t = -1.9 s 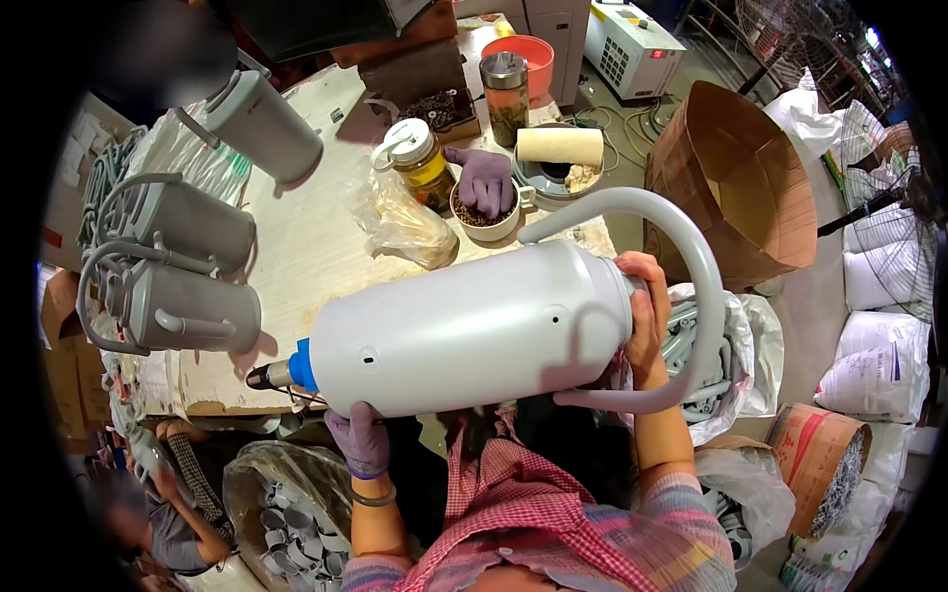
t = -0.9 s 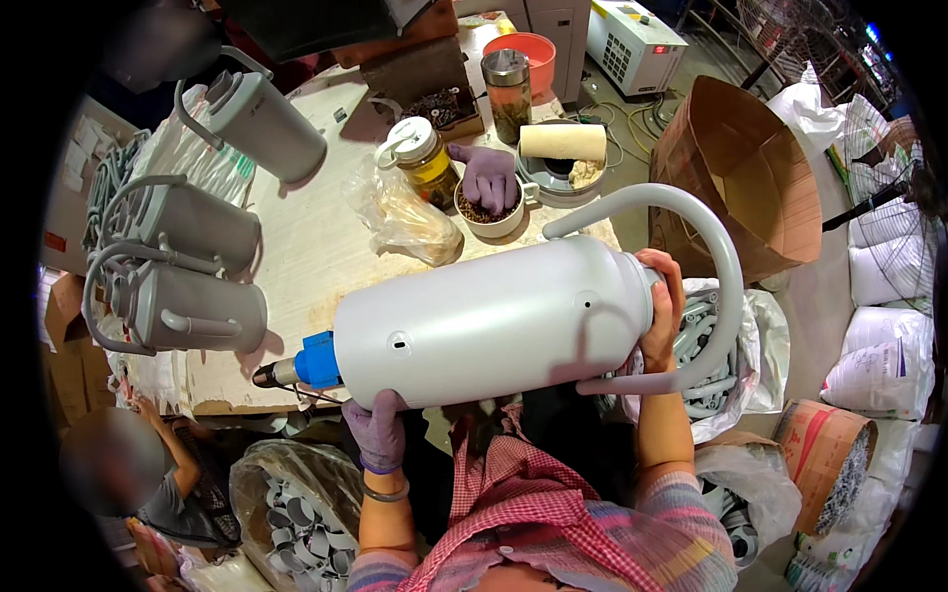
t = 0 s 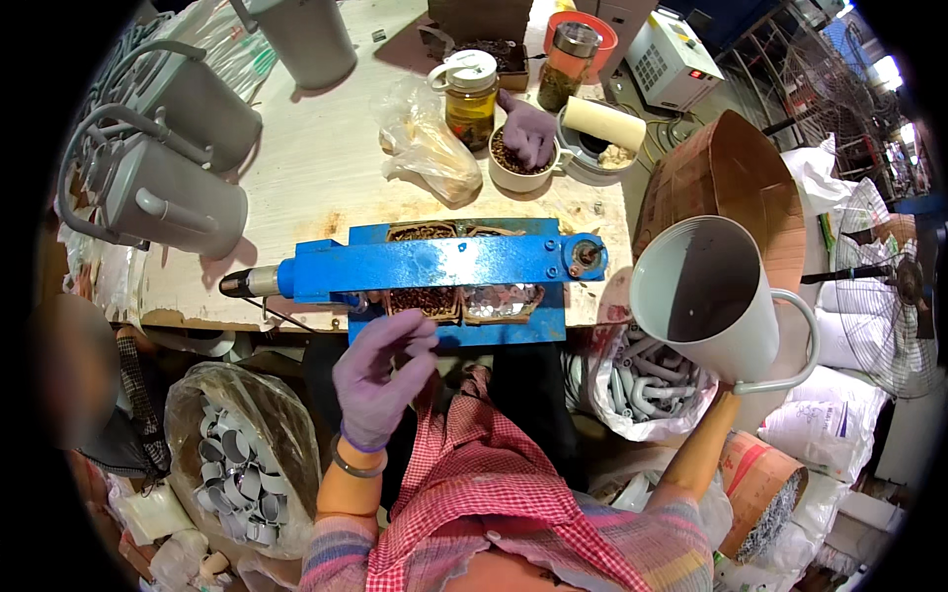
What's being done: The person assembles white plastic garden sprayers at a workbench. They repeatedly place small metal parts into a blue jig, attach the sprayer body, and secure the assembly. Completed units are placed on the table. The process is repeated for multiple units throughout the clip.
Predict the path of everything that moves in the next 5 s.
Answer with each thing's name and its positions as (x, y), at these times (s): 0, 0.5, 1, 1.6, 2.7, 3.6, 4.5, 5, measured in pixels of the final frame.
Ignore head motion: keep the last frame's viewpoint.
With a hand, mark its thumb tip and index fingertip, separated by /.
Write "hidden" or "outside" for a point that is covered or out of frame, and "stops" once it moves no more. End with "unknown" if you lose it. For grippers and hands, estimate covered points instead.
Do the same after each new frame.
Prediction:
light grey plastic flask body with carry loop: (711, 303) (681, 338) (706, 378) (747, 366) (676, 357) (516, 254) (484, 260) (492, 263)
left hand: (428, 360)/(413, 313) (575, 276)/(571, 247) (509, 261)/(506, 256) (517, 226)/(521, 209) (585, 249)/(584, 227) (365, 298)/(388, 288) (330, 300)/(350, 298) (339, 303)/(358, 300)
right hand: (757, 321)/(750, 304) (739, 358)/(732, 342) (712, 364)/(703, 348) (706, 374)/(698, 359) (695, 386)/(686, 374) (678, 245)/(664, 224) (646, 254)/(635, 232) (653, 262)/(643, 240)

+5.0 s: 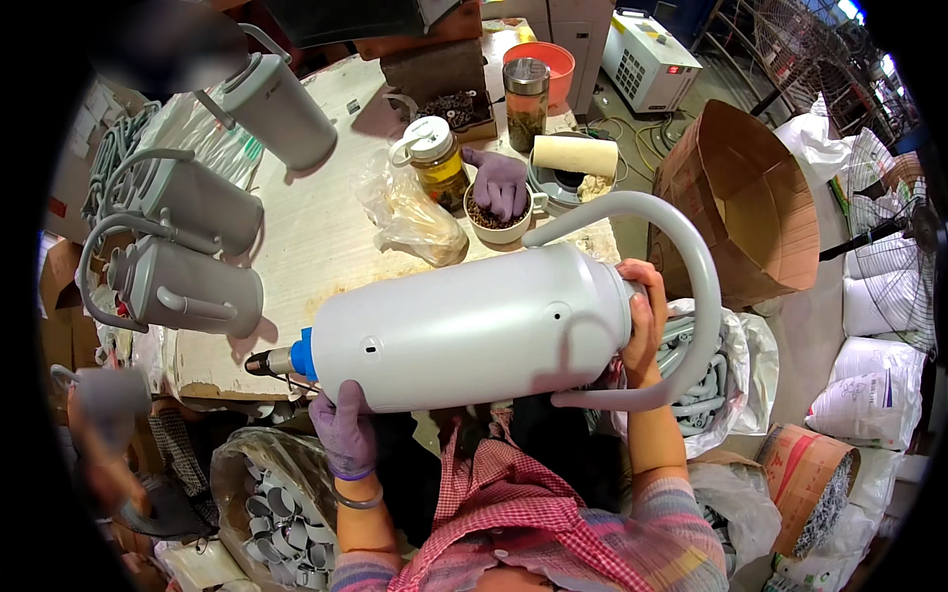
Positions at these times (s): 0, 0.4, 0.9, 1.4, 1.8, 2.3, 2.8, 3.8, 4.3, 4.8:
light grey plastic flask body with carry loop: (471, 329) (469, 330) (481, 327) (473, 327) (471, 313) (475, 324) (461, 318) (474, 325) (455, 335) (447, 331)
grey curved plastic side handle: hidden hidden hidden hidden hidden hidden (675, 383) (895, 304) (449, 219) (442, 207)
left hand: (343, 380)/(362, 373) (343, 387)/(363, 383) (352, 383)/(368, 381) (340, 385)/(356, 378) (341, 369)/(356, 365) (351, 372)/(342, 339) (344, 361)/(337, 330) (374, 346)/(373, 324) (388, 353)/(387, 331) (388, 353)/(384, 332)
right hand: (636, 296)/(625, 273) (636, 296)/(623, 272) (649, 302)/(635, 278) (638, 297)/(626, 274) (633, 282)/(624, 259) (731, 316)/(722, 309) (669, 366)/(679, 364) (889, 342)/(846, 280) (444, 236)/(486, 249) (447, 235)/(487, 246)

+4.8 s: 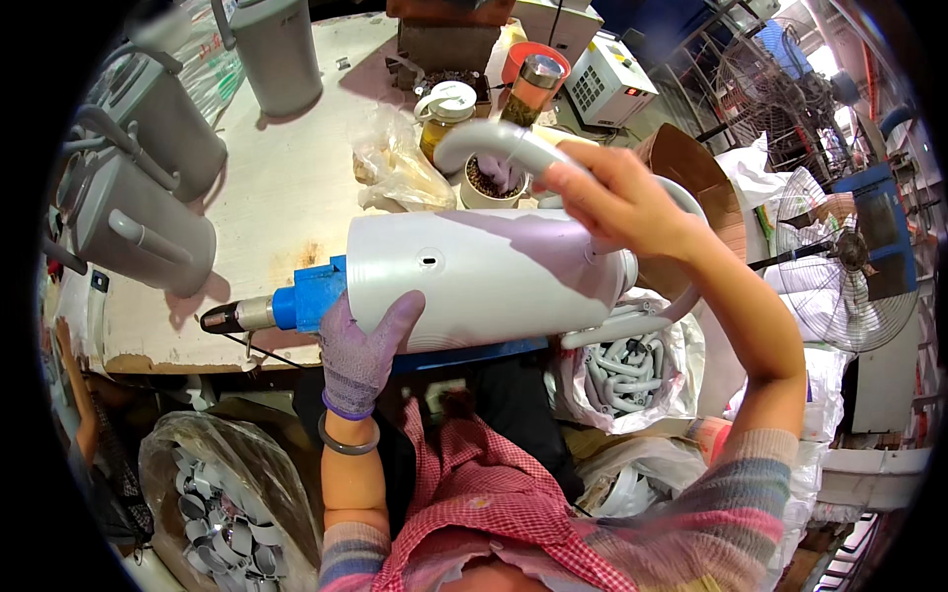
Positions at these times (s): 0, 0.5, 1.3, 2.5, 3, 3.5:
light grey plastic flask body with carry loop: (481, 277) (476, 279) (472, 276) (618, 301) (634, 329) (636, 326)
grey curved plastic side handle: (530, 152) (514, 174) (513, 190) (669, 230) (698, 297) (695, 301)
left hand: (418, 295)/(402, 278) (423, 300)/(405, 282) (422, 300)/(408, 289) (430, 321)/(411, 309) (420, 322)/(414, 322) (570, 251)/(569, 241)
right hand: (548, 173)/(549, 197) (533, 189)/(541, 213) (540, 207)/(549, 223) (661, 234)/(671, 238) (697, 303)/(701, 309) (692, 309)/(691, 308)

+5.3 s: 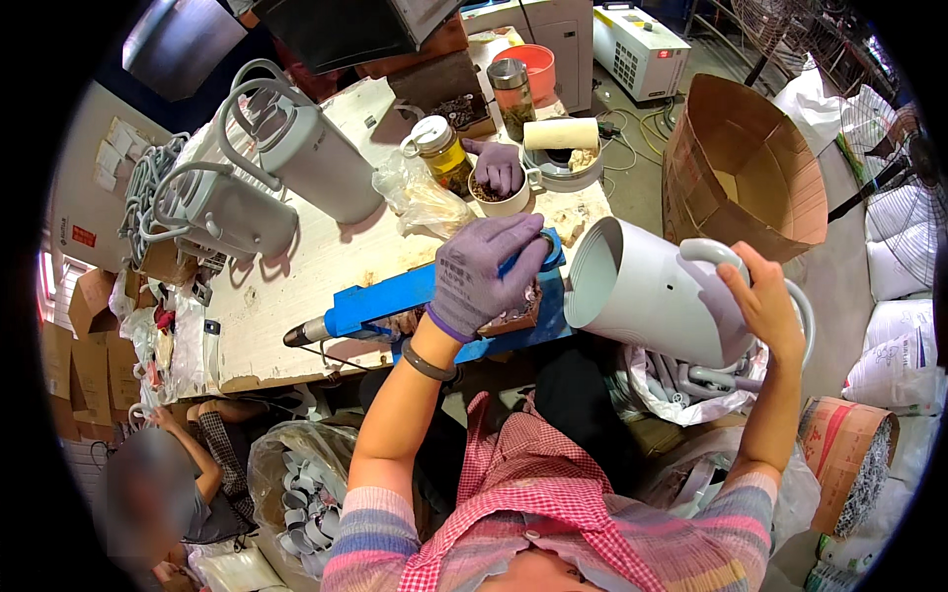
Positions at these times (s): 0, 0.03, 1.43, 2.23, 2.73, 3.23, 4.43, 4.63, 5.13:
light grey plastic flask body with carry loop: (659, 293) (662, 289) (561, 255) (543, 247) (534, 246) (537, 243) (596, 246) (709, 304) (725, 500)
grey curved plastic side handle: (726, 256) (725, 250) (582, 199) (593, 206) (611, 204) (604, 209) (641, 169) (791, 256) (784, 387)
left hand: (535, 245)/(538, 220) (536, 243)/(537, 218) (511, 261)/(525, 262) (531, 266)/(531, 280) (530, 264)/(526, 287) (534, 264)/(530, 283) (544, 292)/(538, 259) (555, 370)/(559, 340) (599, 458)/(622, 427)
right hand: (718, 265)/(727, 267) (718, 258)/(727, 262) (550, 187)/(585, 205) (576, 188)/(610, 201) (598, 168)/(629, 196) (591, 183)/(623, 201) (621, 168)/(637, 163) (709, 246)/(719, 250) (599, 413)/(612, 406)

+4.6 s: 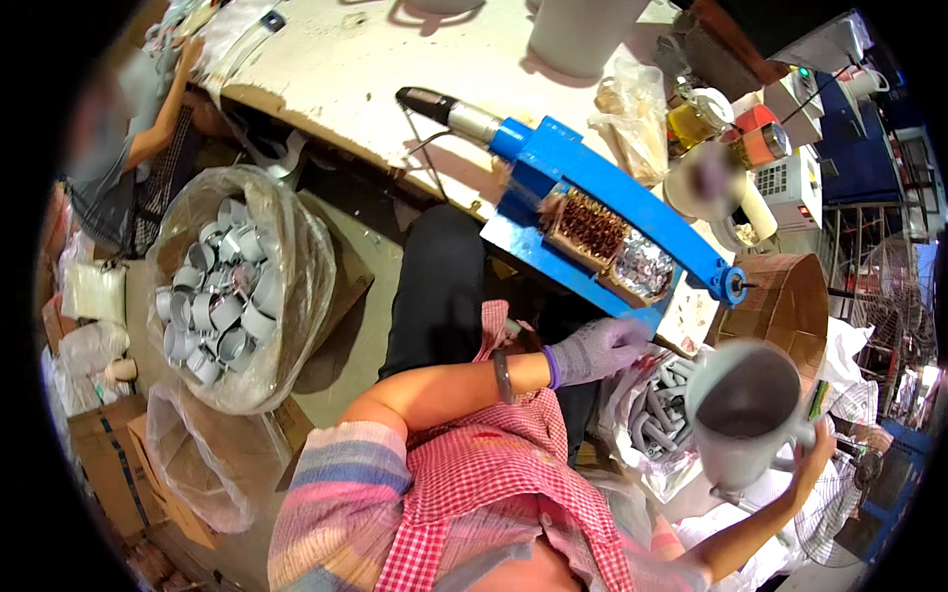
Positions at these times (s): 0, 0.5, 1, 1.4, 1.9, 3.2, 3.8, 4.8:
light grey plastic flask body with carry loop: (744, 411) (647, 532) (662, 510) (592, 431) (425, 258) (374, 252) (344, 294) (310, 12)
grey curved plastic side handle: (807, 437) (726, 486) (741, 441) (656, 344) (401, 121) (330, 81) (366, 248) outside
round grey plastic base cap: hidden hidden hidden hidden (533, 487) (504, 289) (576, 339) hidden
light grey plastic flask body with carry loop: (581, 33) (581, 33) (581, 33) (581, 33) (581, 33) (581, 33) (581, 33) outside
left hand: (649, 368)/(657, 344) (613, 457)/(627, 440) (594, 418)/(604, 425) (500, 361)/(523, 355) (273, 277)/(300, 248) (213, 266)/(255, 219) (144, 465)/(112, 376) outside
right hand: (783, 386)/(774, 388) (593, 406)/(596, 405) (564, 422)/(573, 418) (602, 537)/(610, 537) (518, 519)/(535, 488) (695, 489)/(724, 422) (575, 321)/(549, 289) outside

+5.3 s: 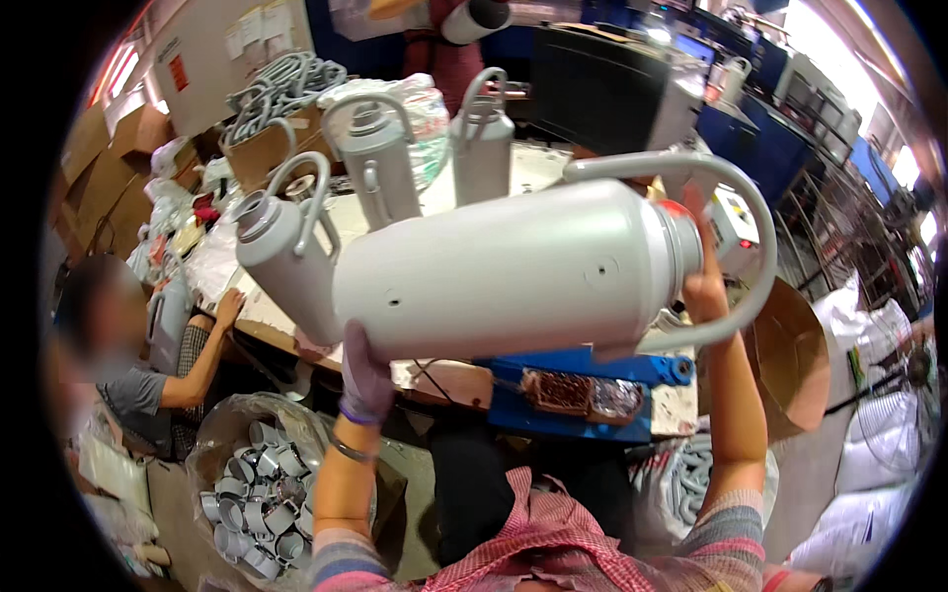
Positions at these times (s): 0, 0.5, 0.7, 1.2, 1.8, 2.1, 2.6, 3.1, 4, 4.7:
light grey plastic flask body with carry loop: (511, 274) (749, 440) (801, 454) (752, 458) (726, 457) (709, 465) (711, 476) (691, 468) (732, 447) (727, 444)
left hand: (362, 327)/(371, 301) (561, 405)/(566, 388) (561, 386)/(558, 370) (556, 380)/(547, 373) (622, 386)/(619, 365) (677, 355)/(677, 330) (667, 342)/(666, 320) (669, 364)/(665, 314) (617, 424)/(621, 412) (610, 406)/(606, 398)
right hand: (695, 270)/(681, 201) (803, 501)/(793, 484) (788, 517)/(779, 502) (770, 515)/(762, 503) (755, 521)/(749, 510) (742, 531)/(737, 522) (734, 547)/(732, 539) (759, 521)/(762, 512) (799, 486)/(794, 473) (806, 474)/(798, 462)

